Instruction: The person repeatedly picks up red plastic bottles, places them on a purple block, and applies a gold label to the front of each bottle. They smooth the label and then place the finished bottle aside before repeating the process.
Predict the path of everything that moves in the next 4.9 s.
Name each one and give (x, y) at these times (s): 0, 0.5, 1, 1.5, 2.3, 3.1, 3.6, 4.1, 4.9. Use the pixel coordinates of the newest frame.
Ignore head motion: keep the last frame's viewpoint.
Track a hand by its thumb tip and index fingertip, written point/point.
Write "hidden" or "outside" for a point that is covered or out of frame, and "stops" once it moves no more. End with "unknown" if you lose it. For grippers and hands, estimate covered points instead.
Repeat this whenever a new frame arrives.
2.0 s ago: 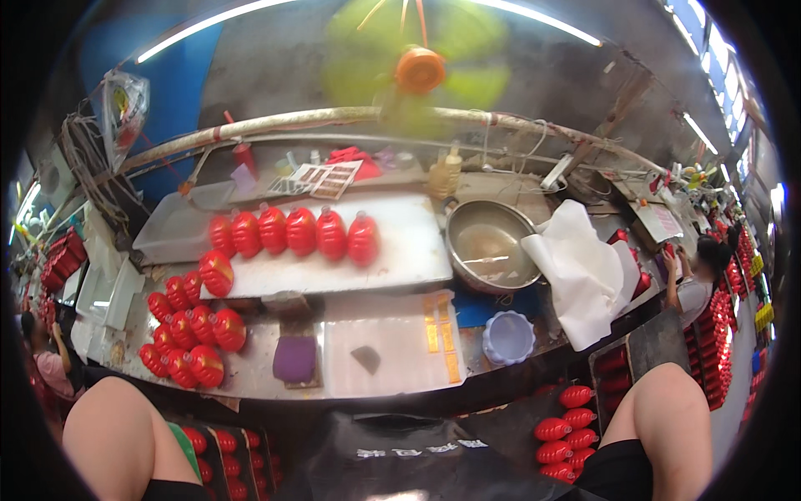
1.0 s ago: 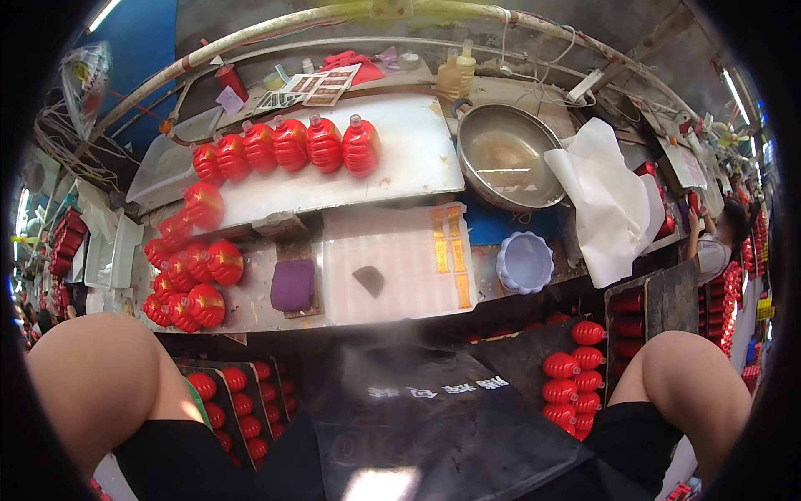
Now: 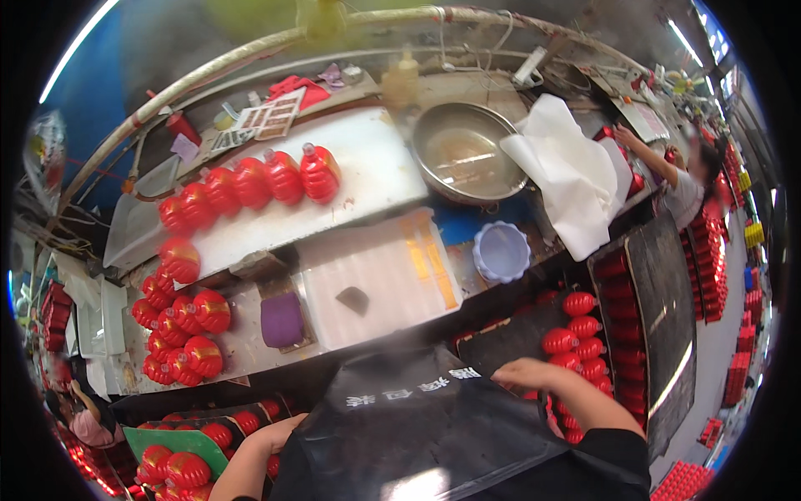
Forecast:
left hand: (315, 438)/(320, 432) (314, 441)/(313, 436) (316, 456)/(313, 445) (277, 450)/(274, 435) (310, 379)/(307, 359) (379, 363)/(388, 346) (350, 325)/(354, 318) (391, 359)/(389, 337) (399, 363)/(396, 341)
right hand: (499, 373)/(502, 384) (516, 403)/(513, 415) (523, 377)/(523, 368) (536, 344)/(535, 329) (490, 340)/(472, 333) (428, 361)/(413, 366) (414, 402)/(404, 400) (426, 366)/(415, 360) (416, 377)/(414, 362)

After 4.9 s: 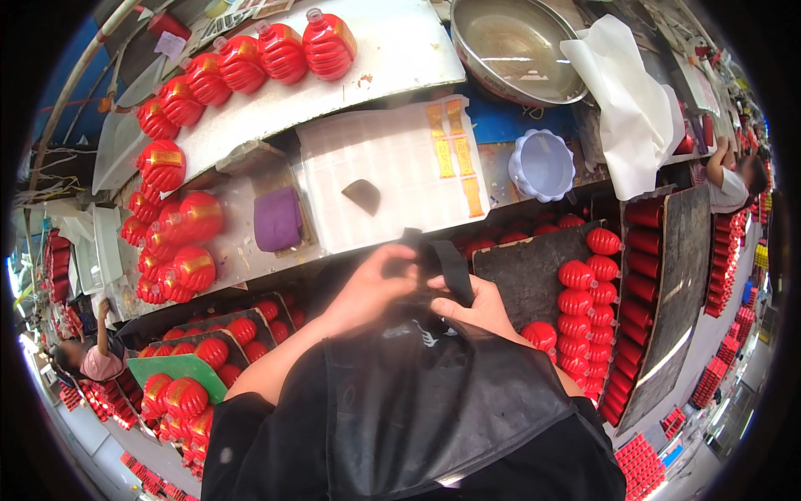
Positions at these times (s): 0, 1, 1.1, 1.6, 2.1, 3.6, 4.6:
left hand: (413, 285)/(411, 255) (419, 274)/(424, 262) (421, 274)/(426, 263) (411, 285)/(410, 274) (324, 314)/(327, 300) (286, 356)/(288, 361) (334, 294)/(355, 279)
right hand: (431, 305)/(430, 284) (424, 315)/(424, 277) (422, 317)/(423, 279) (444, 299)/(437, 297) (505, 328)/(511, 307) (499, 387)/(499, 394) (428, 291)/(417, 278)

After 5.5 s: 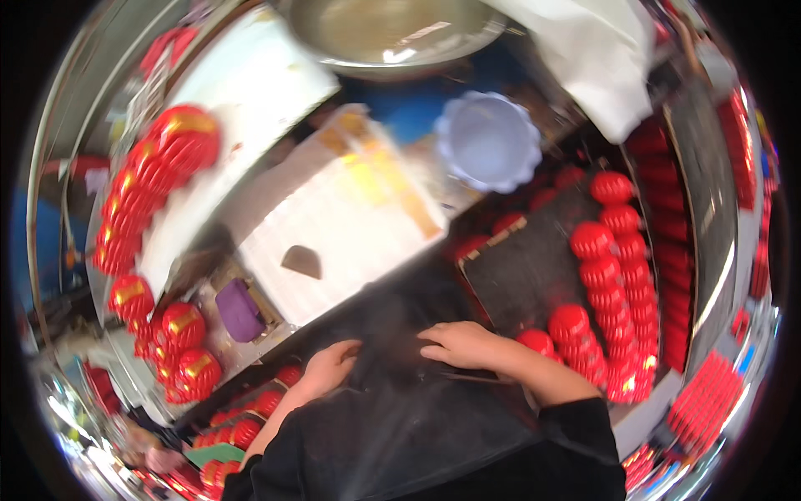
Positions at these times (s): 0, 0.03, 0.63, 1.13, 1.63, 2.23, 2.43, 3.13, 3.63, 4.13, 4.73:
dark brown scraper: (302, 262) (302, 262) (302, 262) (314, 236) (280, 258) (303, 313) (292, 324) (288, 327) hidden hidden (417, 336)
purple padded block: (240, 309) (240, 309) (240, 309) (245, 305) (245, 304) (243, 311) (240, 313) (238, 320) (238, 325) (237, 319) (241, 330)
left hand: (353, 356)/(357, 342) (352, 354)/(358, 341) (178, 324)/(174, 316) (258, 308)/(231, 293) (249, 301)/(233, 288) (243, 311)/(228, 298) (247, 318)/(234, 302) (241, 319)/(234, 306) (246, 324)/(232, 313) (273, 331)/(246, 312) (273, 329)/(243, 312)
right hand: (423, 353)/(420, 337) (420, 347)/(416, 332) (287, 242)/(287, 238) (319, 242)/(314, 218) (275, 253)/(272, 240) (274, 293)/(283, 287) (263, 310)/(266, 280) (259, 311)/(252, 278) (281, 312)/(253, 302) (277, 321)/(257, 299) (410, 312)/(415, 299)

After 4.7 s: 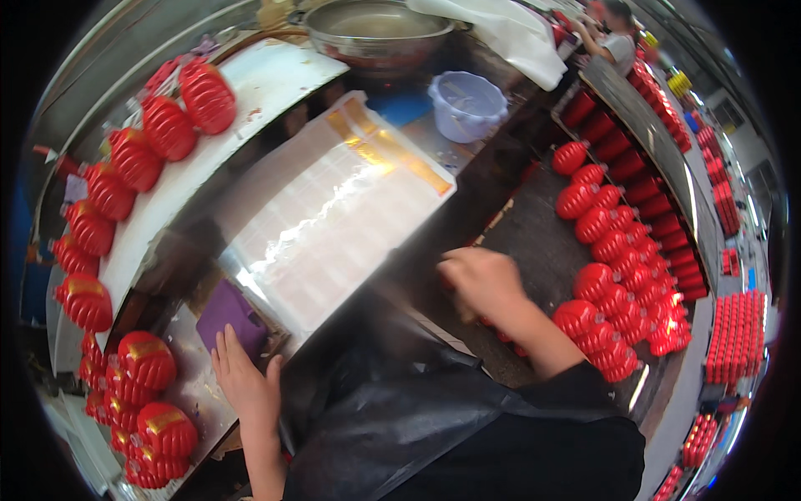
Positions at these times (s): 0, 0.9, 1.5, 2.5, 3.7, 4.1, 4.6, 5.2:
dark brown scraper: (464, 304) (370, 287) (260, 261) (312, 261) hidden (234, 288) (230, 294) (225, 300)
red ribbed bottle: hidden (568, 312) (234, 325) (200, 306) (199, 299) (193, 301) stops
gold label: (367, 152) (367, 152) (367, 152) (367, 152) (376, 253) (286, 273) (168, 299) (176, 307)
left hand: (269, 362)/(230, 328) (284, 356)/(255, 327) (265, 358)/(185, 290) (189, 323)/(166, 307) (202, 317)/(168, 301) (194, 315)/(157, 301) (181, 290)/(160, 278) (202, 310)/(166, 280)
right hand: (449, 274)/(448, 262) (585, 295)/(593, 295) (199, 264)/(208, 254) (259, 238)/(266, 237) (392, 260)/(388, 257) (201, 267)/(195, 270) (226, 320)/(202, 314) (194, 284)/(173, 268)

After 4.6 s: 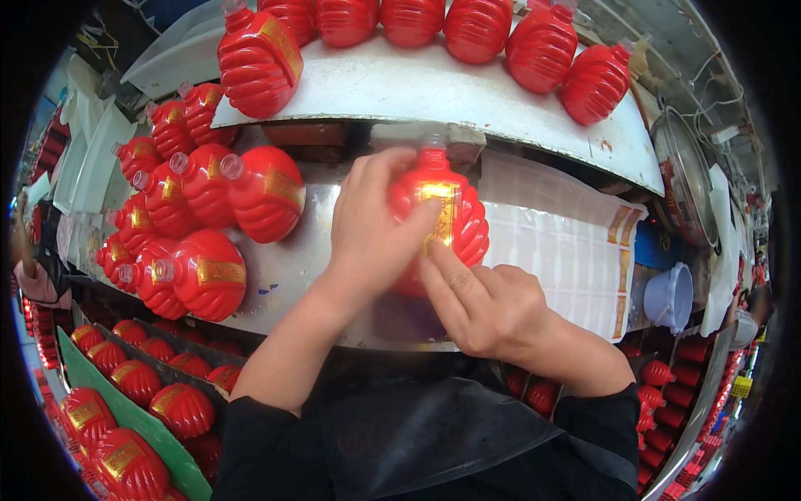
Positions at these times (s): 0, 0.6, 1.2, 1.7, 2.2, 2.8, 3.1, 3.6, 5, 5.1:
dark brown scraper: (512, 295) (482, 279) (488, 305) (502, 293) (491, 299) (503, 292) (494, 296) (488, 301) (488, 290) (489, 289)
left hand: (433, 204)/(408, 157) (432, 247)/(431, 177) (425, 242)/(446, 196) (403, 223)/(403, 160) (423, 241)/(404, 169) (402, 224)/(394, 163) (414, 232)/(396, 166) (430, 242)/(400, 168) (430, 238)/(426, 170) (430, 238)/(427, 170)
right hand: (453, 288)/(441, 262) (456, 219)/(450, 176) (451, 250)/(468, 173) (461, 236)/(465, 171) (450, 244)/(462, 165) (463, 231)/(463, 169) (450, 237)/(462, 166) (444, 246)/(464, 167) (452, 235)/(452, 174) (451, 235)/(451, 173)

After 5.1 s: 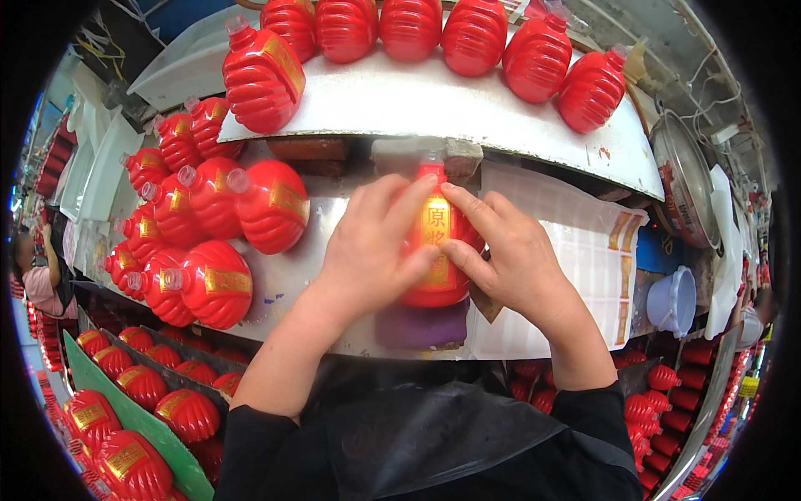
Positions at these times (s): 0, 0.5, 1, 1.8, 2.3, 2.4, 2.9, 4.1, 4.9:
dark brown scraper: (487, 298) (493, 289) (439, 230) (460, 253) (452, 164) (452, 165) (451, 286) (433, 199) (468, 221)
red ribbed bottle: (433, 238) (430, 240) (428, 242) (429, 236) (432, 241) (432, 242) (430, 246) (431, 265) (430, 257)
gold label: (436, 238) (435, 240) (433, 238) (435, 231) (434, 240) (434, 240) (433, 245) (438, 277) (430, 268)
left hand: (430, 249)/(425, 183) (428, 250)/(424, 180) (414, 238)/(395, 180) (424, 269)/(386, 195) (430, 249)/(393, 175) (434, 222)/(403, 170) (402, 186)/(411, 186) (433, 263)/(403, 193) (423, 210)/(406, 176)
right hand: (450, 245)/(449, 185) (467, 211)/(460, 171) (455, 236)/(443, 227) (467, 249)/(468, 220) (452, 164)/(451, 138) (458, 164)/(457, 138) (458, 284)/(456, 271) (454, 201)/(443, 166) (477, 237)/(477, 221)

